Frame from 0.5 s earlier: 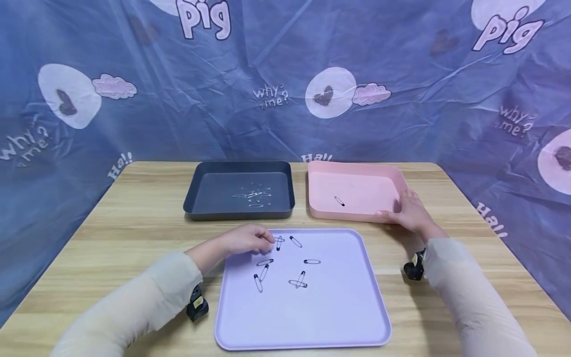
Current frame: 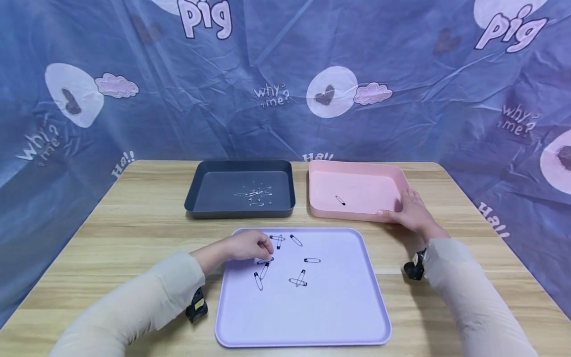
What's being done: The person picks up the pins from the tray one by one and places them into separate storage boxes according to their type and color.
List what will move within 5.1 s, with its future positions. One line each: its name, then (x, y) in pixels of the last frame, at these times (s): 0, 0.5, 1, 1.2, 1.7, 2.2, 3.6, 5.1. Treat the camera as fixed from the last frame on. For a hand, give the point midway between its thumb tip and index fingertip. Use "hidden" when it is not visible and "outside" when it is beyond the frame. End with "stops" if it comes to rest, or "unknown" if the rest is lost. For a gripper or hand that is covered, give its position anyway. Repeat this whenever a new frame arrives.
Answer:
black safety pin: (265, 261) (268, 260) (268, 253) (271, 247) (282, 234) (297, 221) (331, 189) (348, 193)
left hand: (276, 259) (275, 263) (276, 255) (279, 250) (291, 235) (307, 221) (342, 192) (352, 190)

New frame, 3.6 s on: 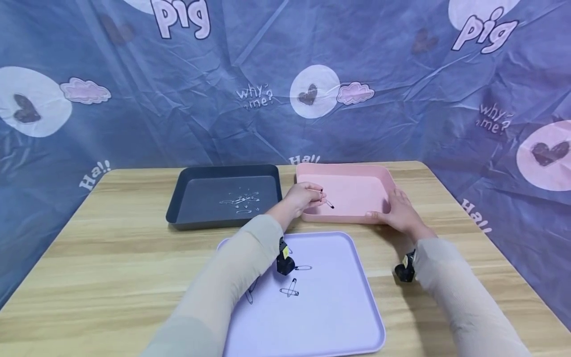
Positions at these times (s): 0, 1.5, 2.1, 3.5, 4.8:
black safety pin: (318, 190) (336, 194) stops
left hand: (329, 193) (339, 190) (342, 186) (315, 207) (276, 234)

